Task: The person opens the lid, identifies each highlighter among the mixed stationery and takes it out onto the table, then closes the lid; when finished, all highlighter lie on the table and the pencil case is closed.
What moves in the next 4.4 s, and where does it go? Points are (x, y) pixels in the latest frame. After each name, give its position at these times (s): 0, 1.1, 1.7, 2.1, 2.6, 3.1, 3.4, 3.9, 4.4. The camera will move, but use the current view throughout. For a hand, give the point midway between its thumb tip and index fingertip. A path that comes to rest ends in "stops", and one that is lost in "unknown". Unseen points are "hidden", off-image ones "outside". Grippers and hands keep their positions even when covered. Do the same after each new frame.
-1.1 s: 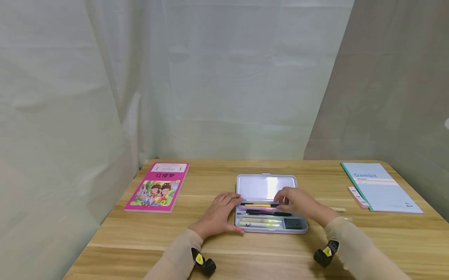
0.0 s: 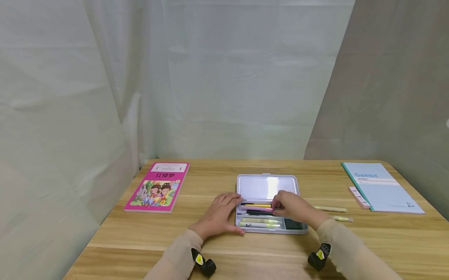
pink highlighter: (258, 209) (258, 210) (258, 211) (258, 211) (262, 208) (266, 205) (273, 202) (285, 200) (298, 196)
right hand: (266, 213) (267, 212) (267, 213) (267, 211) (269, 208) (276, 204) (282, 202) (295, 199) (311, 195)

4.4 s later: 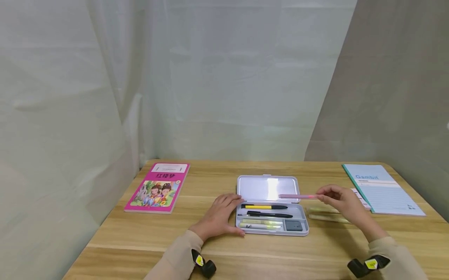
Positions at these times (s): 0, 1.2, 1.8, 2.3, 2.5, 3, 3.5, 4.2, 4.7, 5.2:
pink highlighter: (299, 197) (324, 200) (325, 202) stops
right hand: (311, 196) (337, 199) (338, 200) (337, 202) (337, 203) (334, 207) (333, 207) (330, 196) (322, 191) (308, 194)

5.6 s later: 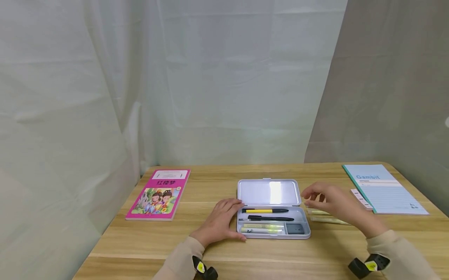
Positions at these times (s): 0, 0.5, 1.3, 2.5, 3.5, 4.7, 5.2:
right hand: (296, 201) (284, 212) (271, 229) (272, 231) stops

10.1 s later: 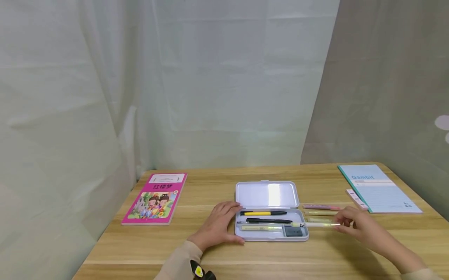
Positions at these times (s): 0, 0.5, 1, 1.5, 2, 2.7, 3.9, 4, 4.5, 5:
white and yellow highlighter with black mark: (316, 225) (330, 228) (332, 229) (333, 230) stops
right hand: (327, 227) (341, 232) (345, 232) (345, 234) (345, 230) (326, 212) (278, 219) (274, 222) (267, 230) (267, 233)

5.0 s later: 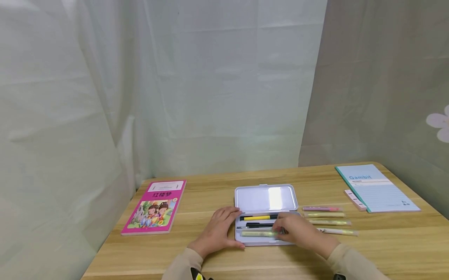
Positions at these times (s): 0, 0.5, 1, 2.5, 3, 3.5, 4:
pale yellow highlighter: (262, 233) (262, 234) (263, 236) (276, 220) (293, 210) (307, 198) (316, 195)
right hand: (267, 237) (267, 237) (268, 236) (284, 218) (303, 210) (317, 198) (325, 195)

